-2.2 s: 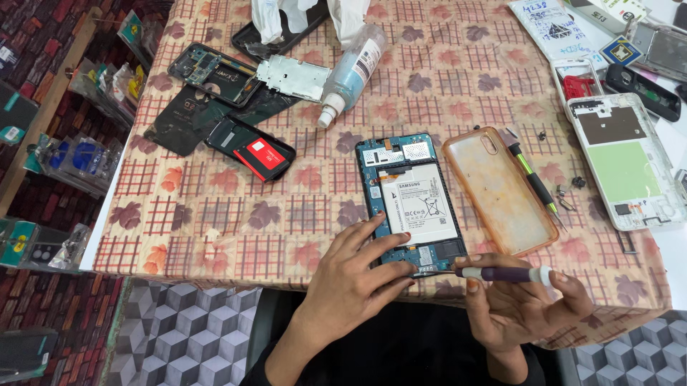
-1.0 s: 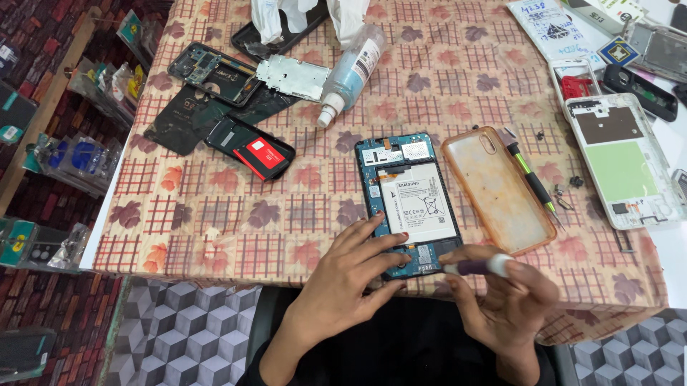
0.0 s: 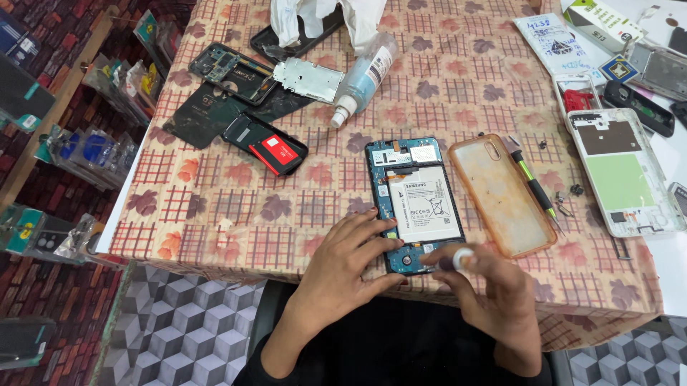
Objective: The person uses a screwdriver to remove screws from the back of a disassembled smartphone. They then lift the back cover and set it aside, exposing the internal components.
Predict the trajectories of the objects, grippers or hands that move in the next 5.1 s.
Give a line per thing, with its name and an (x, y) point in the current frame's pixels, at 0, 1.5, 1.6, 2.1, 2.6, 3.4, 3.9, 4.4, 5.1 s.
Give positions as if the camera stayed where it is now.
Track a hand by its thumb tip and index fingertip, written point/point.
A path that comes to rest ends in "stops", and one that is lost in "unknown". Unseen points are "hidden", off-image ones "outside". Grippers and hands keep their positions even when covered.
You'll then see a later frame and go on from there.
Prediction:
purple and white screwdriver: (450, 262) (556, 213) (556, 212) (562, 225) (483, 257) (483, 261) (510, 271) (519, 257) (456, 188)
left hand: (399, 280)/(394, 245) (386, 276)/(387, 264) (387, 277)/(389, 263) (379, 272)/(391, 260) (381, 270)/(388, 262) (362, 256)/(378, 231) (366, 253)/(383, 234) (371, 253)/(380, 240) (364, 257)/(383, 232)
right hand: (438, 279)/(467, 259) (534, 213)/(594, 220) (534, 212)/(592, 221) (536, 220)/(607, 234) (460, 260)/(535, 248) (458, 259)/(532, 251) (486, 267)/(564, 272) (489, 256)/(563, 245) (437, 199)/(502, 177)

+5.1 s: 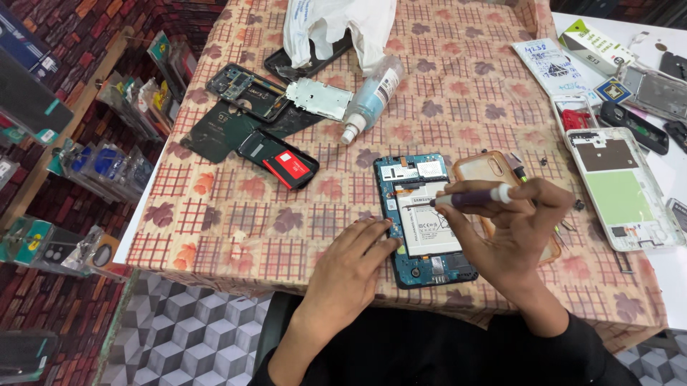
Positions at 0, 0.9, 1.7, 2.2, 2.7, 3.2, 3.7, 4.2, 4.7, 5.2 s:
purple and white screwdriver: (464, 198) (464, 153) (428, 131) (424, 132) (422, 134) (398, 123) (399, 124) (395, 124) (398, 121) (402, 122)
left hand: (374, 266)/(393, 241) (372, 262)/(395, 236) (375, 217)/(390, 195) stops
right hand: (445, 209)/(507, 188) (460, 164)/(504, 142) (420, 140)/(455, 118) (417, 142)/(451, 120) (415, 142)/(448, 120) (387, 134)/(414, 96) (387, 138)/(411, 99) (387, 140)/(405, 106) (390, 138)/(412, 95) (390, 138)/(420, 98)

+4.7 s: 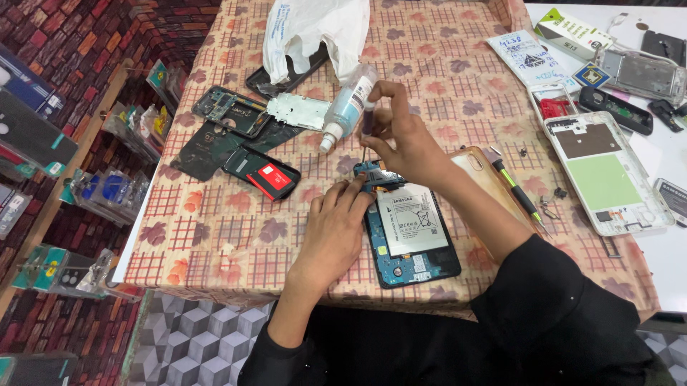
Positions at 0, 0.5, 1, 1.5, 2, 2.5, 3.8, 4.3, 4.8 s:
purple and white screwdriver: (367, 124) (372, 125) (493, 132) (484, 139) (486, 134) (488, 133) (480, 122) (420, 111) (396, 118)
left hand: (356, 221)/(370, 194) (357, 222)/(369, 196) (356, 221)/(376, 175) (358, 223)/(377, 186) (358, 222)/(375, 187) (353, 214)/(373, 177) stops
right hand: (362, 141)/(377, 99) (364, 142)/(386, 101) (478, 153)/(515, 107) (473, 159)/(502, 114) (473, 153)/(510, 109) (482, 150)/(511, 103) (466, 141)/(503, 95) (412, 127)/(444, 86) (388, 131)/(416, 92)

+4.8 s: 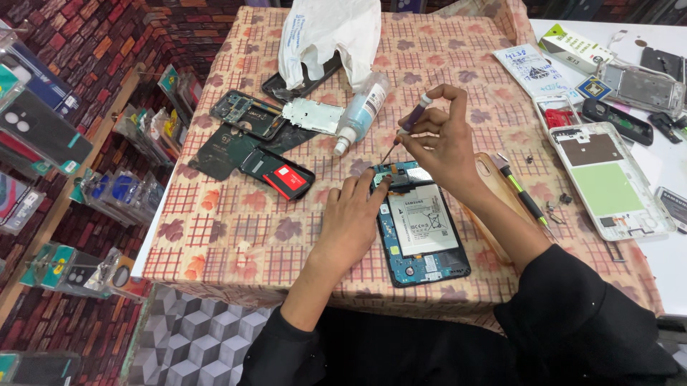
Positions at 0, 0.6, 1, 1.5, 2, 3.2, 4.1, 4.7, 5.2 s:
purple and white screwdriver: (410, 121) (411, 122) (411, 122) (412, 121) (411, 122) (390, 129) (395, 130) (395, 129) (395, 124)

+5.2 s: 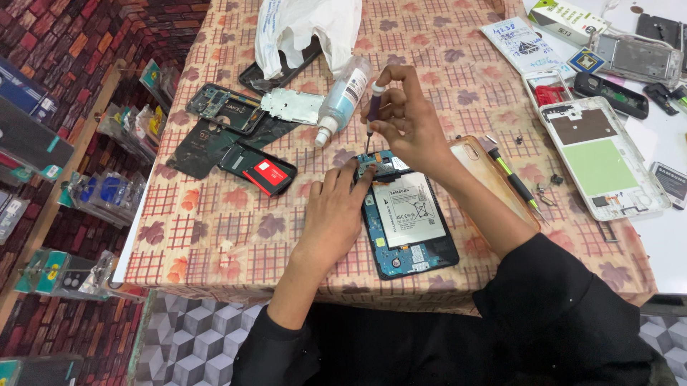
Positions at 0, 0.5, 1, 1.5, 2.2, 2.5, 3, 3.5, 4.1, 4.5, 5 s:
purple and white screwdriver: (374, 112) (369, 117) (369, 112) (363, 117) (362, 119) (362, 115) (369, 116) (456, 101) (498, 139) (496, 138) (501, 125)
right hand: (373, 126)/(382, 81) (371, 130)/(373, 96) (371, 122)/(380, 84) (364, 126)/(371, 91) (361, 132)/(367, 93) (358, 129)/(365, 87) (362, 127)/(375, 86) (434, 114)/(481, 77) (492, 154)/(519, 112) (488, 153)/(517, 111) (490, 139)/(528, 96)

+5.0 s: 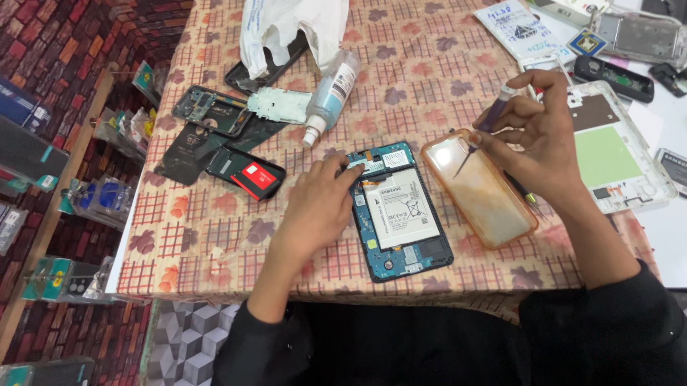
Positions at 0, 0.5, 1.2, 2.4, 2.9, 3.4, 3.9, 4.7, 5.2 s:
purple and white screwdriver: (491, 119) (415, 88) (412, 92) (409, 94) (411, 93) (406, 99) (404, 101) (403, 104) (400, 108)
left hand: (346, 195)/(359, 166) (358, 139)/(364, 129) (376, 150)/(380, 145) (375, 149)/(384, 139) stops
right hand: (480, 134)/(518, 88) (404, 102)/(435, 56) (402, 102)/(430, 60) (398, 108)/(424, 64) (399, 106)/(427, 63) (396, 111)/(422, 71) (395, 114)/(419, 72) (395, 115)/(419, 76) (392, 121)/(413, 81)

